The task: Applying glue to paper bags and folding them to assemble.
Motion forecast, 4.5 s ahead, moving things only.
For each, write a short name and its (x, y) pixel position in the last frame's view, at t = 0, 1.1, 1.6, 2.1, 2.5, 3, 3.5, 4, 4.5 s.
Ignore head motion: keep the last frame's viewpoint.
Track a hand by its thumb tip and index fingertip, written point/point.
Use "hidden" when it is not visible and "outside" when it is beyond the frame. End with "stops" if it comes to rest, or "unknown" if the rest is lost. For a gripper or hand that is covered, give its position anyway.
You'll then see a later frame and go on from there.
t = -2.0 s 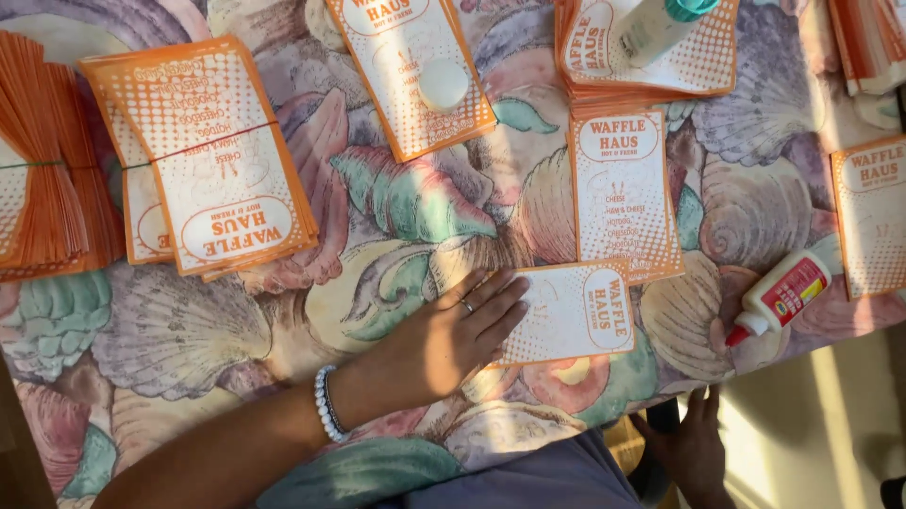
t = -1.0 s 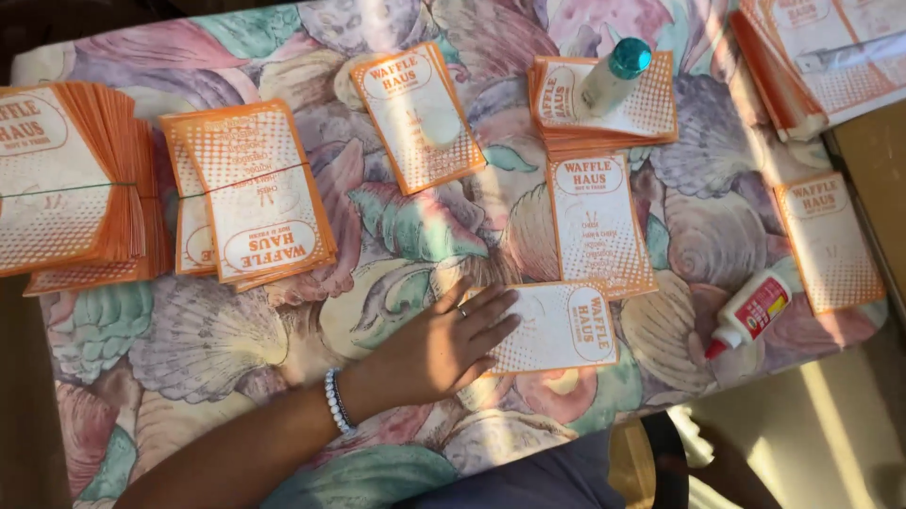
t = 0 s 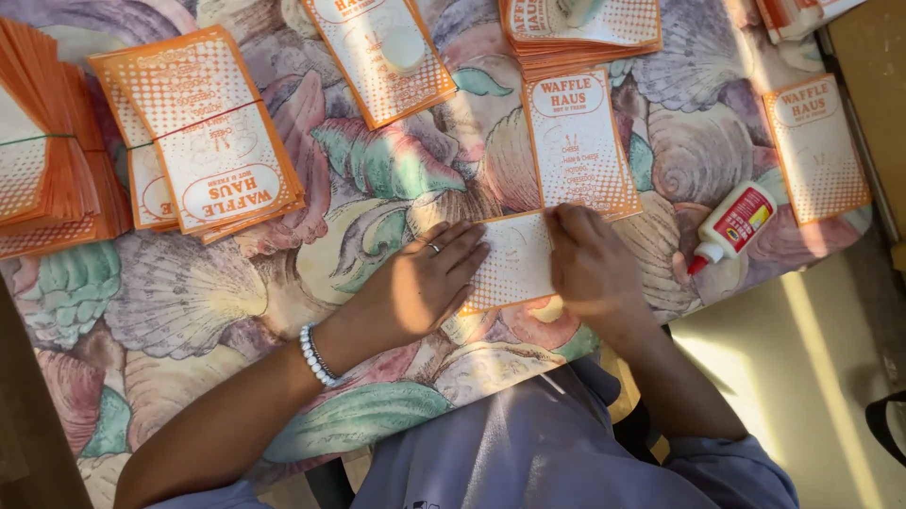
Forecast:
orange and white Waffle Haus paper bag: (521, 257) (599, 325) (828, 162) (798, 137) (806, 127) (818, 138) (816, 180) stops
orange and white Waffle Haus paper bag: (580, 146) (580, 146) (580, 146) (580, 146) (580, 146) (580, 146) (605, 133) (602, 168) (571, 194)
left hand: (475, 290)/(490, 252) (532, 420)/(559, 384) (535, 384)/(553, 356) (531, 359)/(547, 331) (534, 355)/(548, 329) (533, 328)/(546, 314) (561, 257)/(572, 207) (593, 154)/(619, 134) (508, 235)/(494, 242)
right hand: (556, 240)/(544, 215) (596, 343)/(661, 299) (872, 166)/outside (782, 134)/(796, 140) (808, 139)/(809, 114) (825, 138)/(836, 138) (618, 197)/(669, 152) (639, 199)/(665, 185) (657, 204)/(695, 176)

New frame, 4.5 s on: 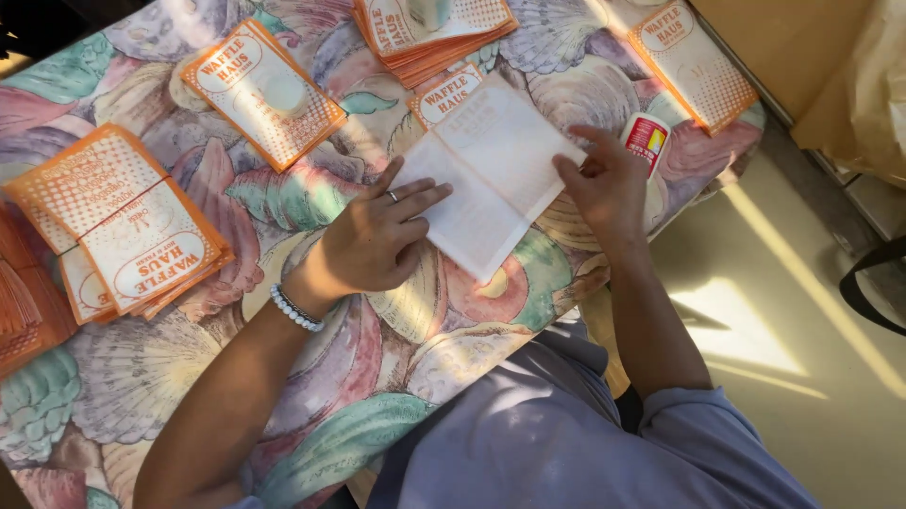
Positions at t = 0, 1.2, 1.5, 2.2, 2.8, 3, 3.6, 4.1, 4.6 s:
orange and white Waffle Haus paper bag: (484, 177) (470, 222) (465, 221) (460, 223) (459, 221) (458, 221) (459, 220) stops
white glue bottle with red tip: (643, 146) (540, 264) (519, 285) (566, 256) (567, 256) (523, 297) (573, 257) (592, 240) (575, 256)
left hand: (426, 227)/(416, 237) (455, 296)/(482, 234) (459, 301)/(490, 238) stops
right hand: (564, 162)/(585, 126) (522, 261)/(541, 232) (489, 303)/(507, 263) (541, 253)/(611, 242) (547, 248)/(618, 248) (502, 296)/(550, 255) (552, 254)/(615, 248) (573, 230)/(636, 235) (562, 239)/(597, 207)

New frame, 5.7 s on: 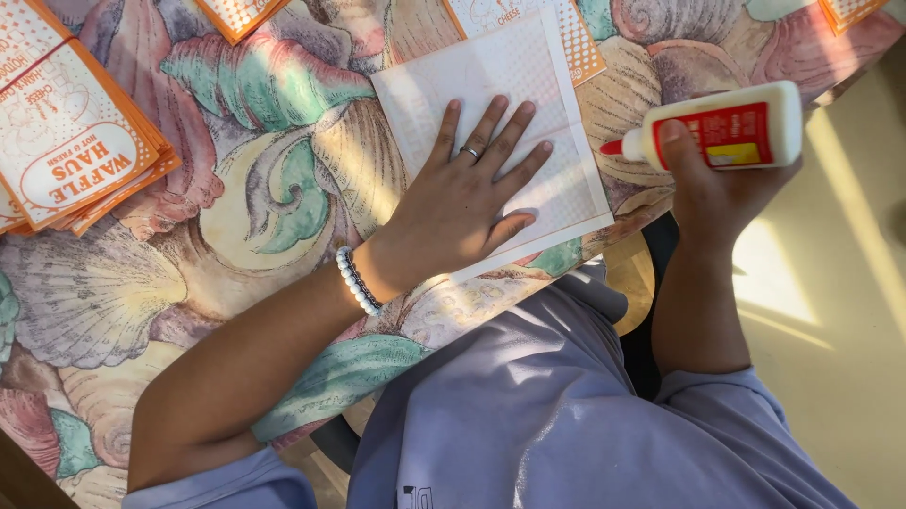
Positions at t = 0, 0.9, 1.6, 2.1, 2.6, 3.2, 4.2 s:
white glue bottle with red tip: (712, 131) (636, 249) (568, 265) (563, 275) (594, 256) (644, 226) (728, 178)
left hand: (541, 219)/(552, 143) (505, 237)/(527, 180) (492, 248)/(517, 183) stops
right hand: (680, 128)/(761, 128) (612, 234)/(638, 223) (546, 244)/(579, 233) (531, 257)/(562, 245) (562, 240)/(603, 230) (613, 207)/(687, 222) (705, 162)/(763, 179)

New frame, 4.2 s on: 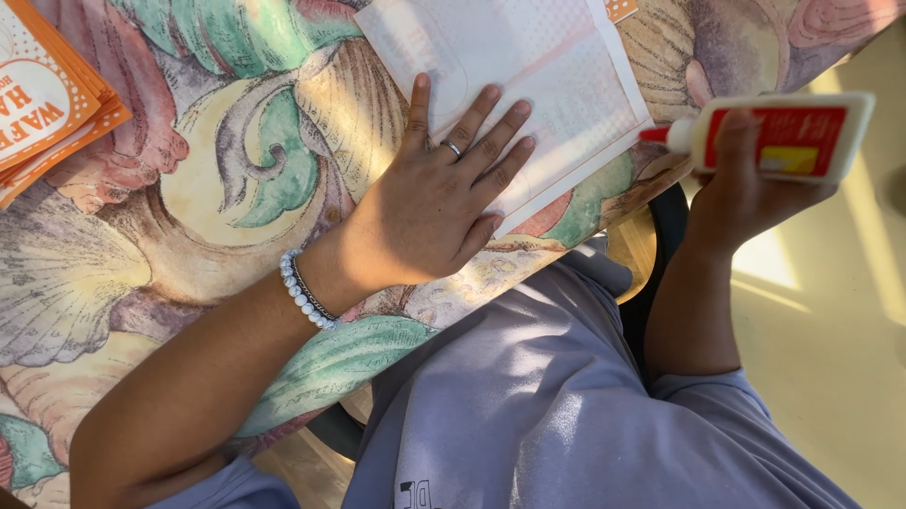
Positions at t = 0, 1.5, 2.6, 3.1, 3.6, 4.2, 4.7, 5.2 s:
orange and white Waffle Haus paper bag: (504, 92) (525, 94) (633, 184) (647, 178) (624, 193) (544, 97) (523, 136) (553, 85)
white glue bottle with red tip: (769, 139) (744, 12) stops
left hand: (506, 220)/(536, 141) (461, 134)/outside (584, 208)/(573, 172) (628, 145)/(629, 106) (596, 133)/(591, 118) (466, 31)/outside (466, 95)/(451, 40) (449, 43)/(435, 36)
right hand: (735, 122)/(797, 141) (828, 8)/outside (657, 199)/(781, 94) (709, 169)/outside (685, 115)/outside (601, 176)/(623, 16) (576, 154)/(594, 27) (672, 44)/outside

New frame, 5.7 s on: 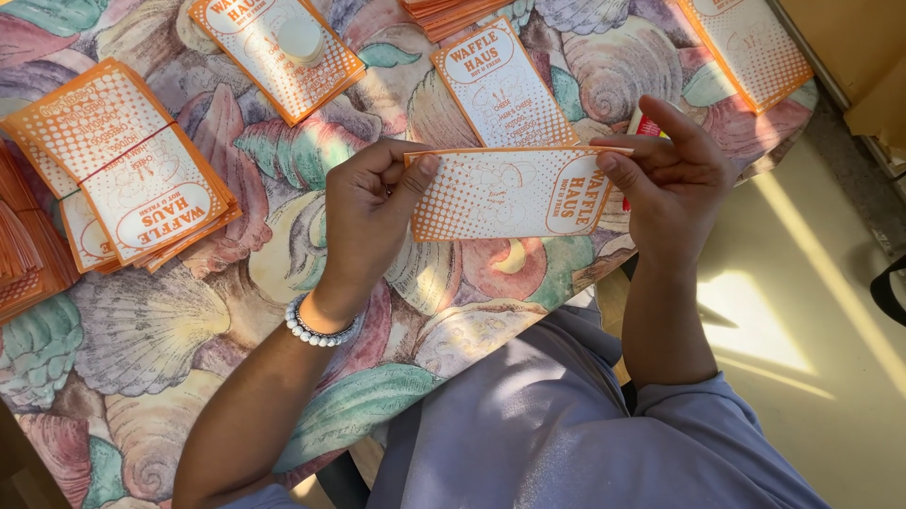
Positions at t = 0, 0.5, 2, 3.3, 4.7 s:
orange and white Waffle Haus paper bag: (512, 192) (512, 259) (506, 266) (508, 245) (718, 40)
left hand: (432, 157)/(433, 161) (465, 267)/(470, 229) (476, 357)/(460, 291) (463, 316)/(476, 263) (475, 319)/(488, 268)
right hand: (600, 158)/(642, 103) (551, 185)/(548, 163) (538, 221)/(517, 205) (595, 229)/(610, 199) (724, 58)/(744, 73)

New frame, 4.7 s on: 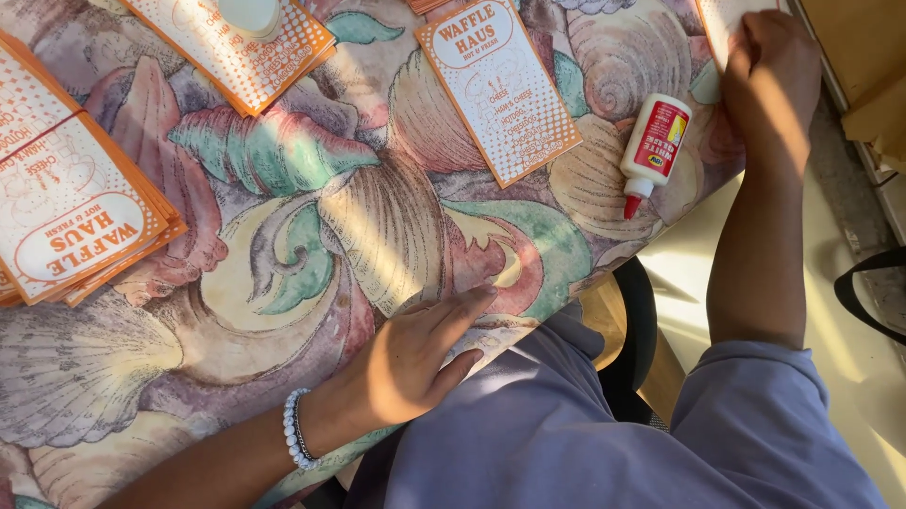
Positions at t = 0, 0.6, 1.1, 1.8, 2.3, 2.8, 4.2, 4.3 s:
orange and white Waffle Haus paper bag: (733, 25) (728, 23) (726, 17) (766, 61) stops
orange and white Waffle Haus paper bag: (498, 88) (498, 88) (498, 88) (498, 88) (499, 107) (491, 118) (475, 156) (474, 157)
white glue bottle with red tip: (654, 147) (654, 147) (654, 147) (654, 147) (654, 147) (654, 147) (552, 222) (553, 218)
left hand: (476, 348)/(491, 292) (481, 352)/(495, 299) (483, 356)/(500, 307) (496, 253)/(500, 204) (496, 227)/(504, 164) (456, 142)/(454, 141) (473, 259)/(506, 183) (468, 259)/(506, 184)
right hand: (737, 47)/(756, 66) (746, 17)/(748, 9) (743, 15)/(743, 8) (574, 111)/(605, 74) (562, 121)/(561, 118) (535, 169)/(542, 129) (530, 215)/(577, 191) (526, 222)/(566, 198)

